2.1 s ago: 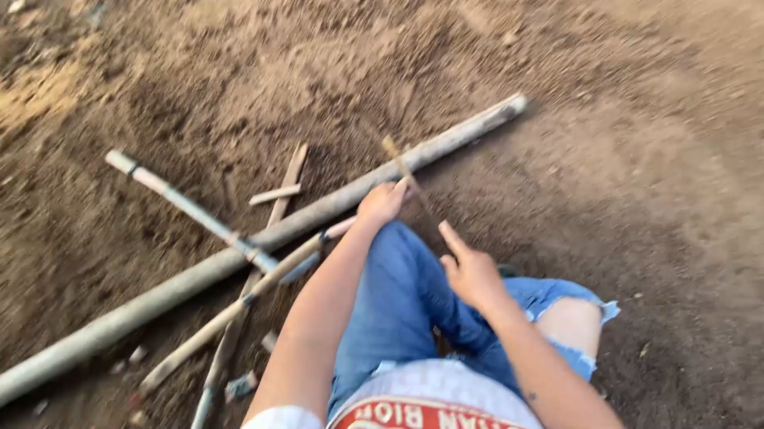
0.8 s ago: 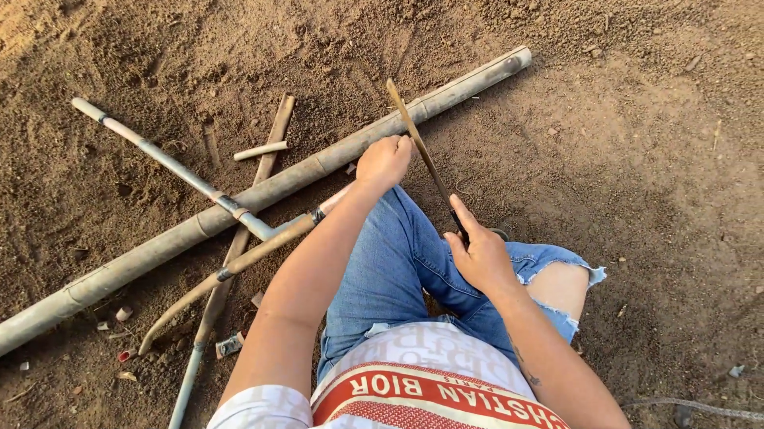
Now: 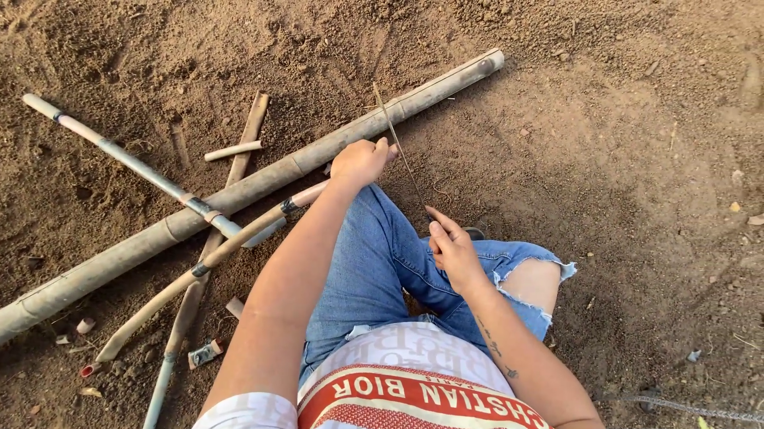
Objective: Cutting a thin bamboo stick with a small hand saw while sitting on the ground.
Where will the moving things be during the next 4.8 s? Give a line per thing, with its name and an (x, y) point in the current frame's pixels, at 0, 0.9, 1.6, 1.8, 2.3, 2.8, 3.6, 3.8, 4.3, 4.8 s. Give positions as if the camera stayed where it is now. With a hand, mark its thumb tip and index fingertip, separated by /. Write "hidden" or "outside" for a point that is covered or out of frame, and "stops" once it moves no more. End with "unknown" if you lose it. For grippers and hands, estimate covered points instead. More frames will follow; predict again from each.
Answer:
small hand saw with black handle: (405, 163) (405, 177) (400, 176) (398, 172) (387, 177) (397, 177) (399, 182) (392, 164) stops
thin bent stick with pink end and black tape bands: (243, 236) (238, 233) (232, 226) (232, 224) (237, 237) (235, 233) (229, 225) stops
left hand: (380, 139)/(379, 170) (376, 142)/(375, 164) (375, 146)/(369, 167) (375, 146)/(369, 166) (367, 140)/(367, 162) stops
right hand: (433, 223)/(427, 208) (442, 242)/(436, 230) (433, 239)/(427, 225) (425, 220)/(418, 204) (412, 238)/(407, 218) (428, 226)/(419, 210) (430, 233)/(422, 218) (416, 207)/(409, 192) (414, 203)/(409, 188) (410, 207)/(405, 192)

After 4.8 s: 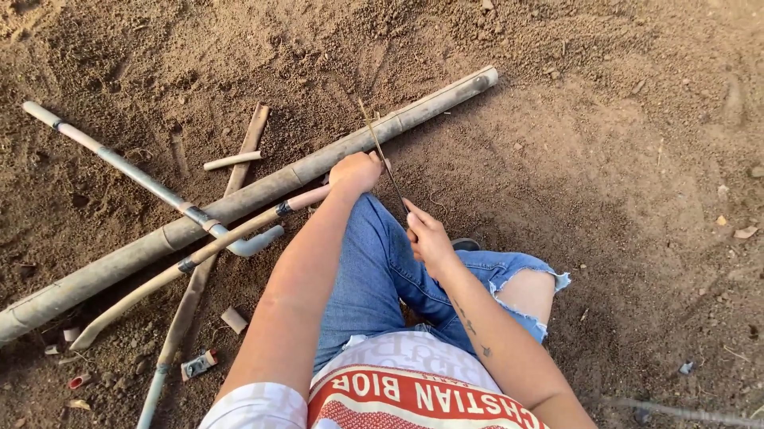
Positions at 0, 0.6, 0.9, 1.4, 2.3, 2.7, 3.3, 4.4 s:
small hand saw with black handle: (389, 174) (392, 181) (393, 182) (394, 181) (394, 194) (394, 193) (395, 187) (384, 162)
right hand: (412, 214)/(407, 200) (417, 225)/(410, 212) (416, 224)/(409, 212) (418, 221)/(410, 210) (421, 243)/(413, 228) (421, 242)/(413, 225) (423, 229)/(414, 217) (409, 205)/(403, 193)

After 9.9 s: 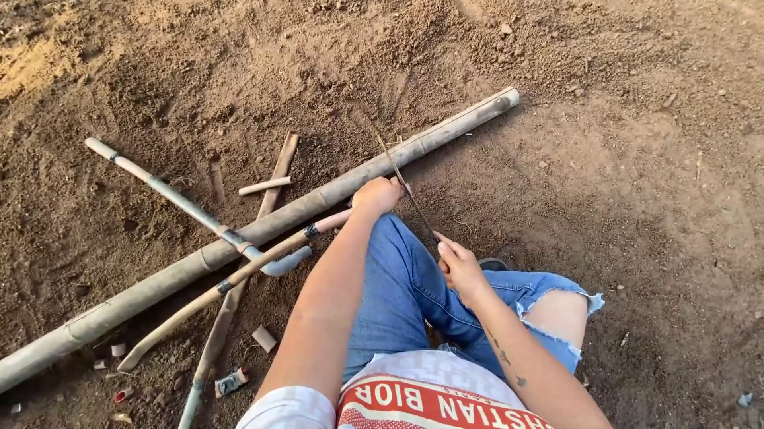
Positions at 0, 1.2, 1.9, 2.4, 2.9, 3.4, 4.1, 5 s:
right hand: (442, 245)/(436, 236) (437, 247)/(431, 238) (426, 239)/(421, 231) (431, 242)/(425, 233) (430, 241)/(424, 231) (430, 237)/(424, 227) (440, 258)/(433, 247) (434, 245)/(429, 234)

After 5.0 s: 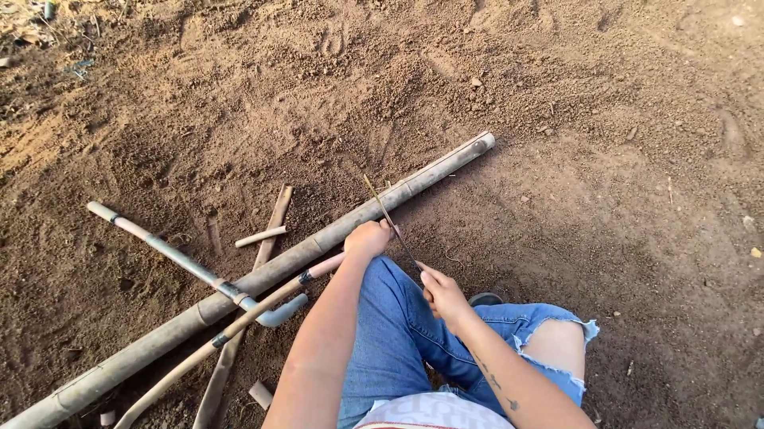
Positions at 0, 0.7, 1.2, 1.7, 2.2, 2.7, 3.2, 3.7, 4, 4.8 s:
small hand saw with black handle: (399, 237) (401, 245) (406, 248) (407, 250) (406, 251) (412, 247) (413, 252) (422, 227) (405, 231) (399, 245)
thin bent stick with pink end and black tape bands: (261, 307) (261, 310) (259, 307) (257, 306) (260, 309) (263, 302) (276, 300) (263, 294) (260, 313) (281, 310)
right hand: (424, 273)/(419, 264) (429, 286)/(422, 276) (433, 287)/(425, 278) (433, 297)/(426, 283) (434, 295)/(425, 283) (444, 291)/(434, 280) (441, 295)/(430, 289) (452, 286)/(444, 278) (443, 289)/(438, 278) (436, 295)/(425, 267)

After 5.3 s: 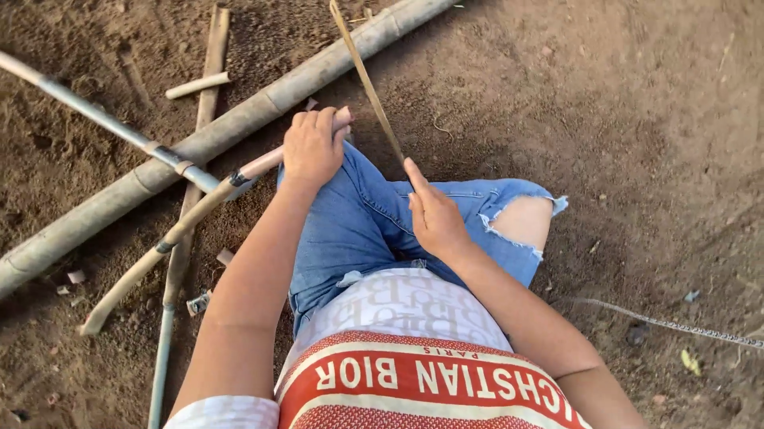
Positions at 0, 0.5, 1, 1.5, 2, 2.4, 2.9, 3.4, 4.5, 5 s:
small hand saw with black handle: (377, 105) (357, 132) (363, 133) (364, 148) (358, 130) (357, 127) (354, 126) (357, 128) (367, 146) (367, 147)
thin bent stick with pink end and black tape bands: (199, 210) (200, 222) (190, 227) (191, 243) (170, 215) (180, 223) (174, 223) (171, 224) (192, 237) (190, 235)
left hand: (344, 132)/(331, 112) (351, 135)/(341, 120) (353, 133)/(341, 131) (348, 129)/(337, 129) (349, 137)/(341, 138) (347, 133)/(342, 135) (346, 137)/(339, 136) stops
right hand: (416, 194)/(409, 158) (407, 202)/(394, 169) (411, 198)/(396, 163) (405, 211)/(388, 174) (403, 187)/(389, 153) (402, 182)/(386, 148) (398, 183)/(384, 150) (400, 187)/(386, 154) (408, 210)/(395, 175) (408, 210)/(394, 174)

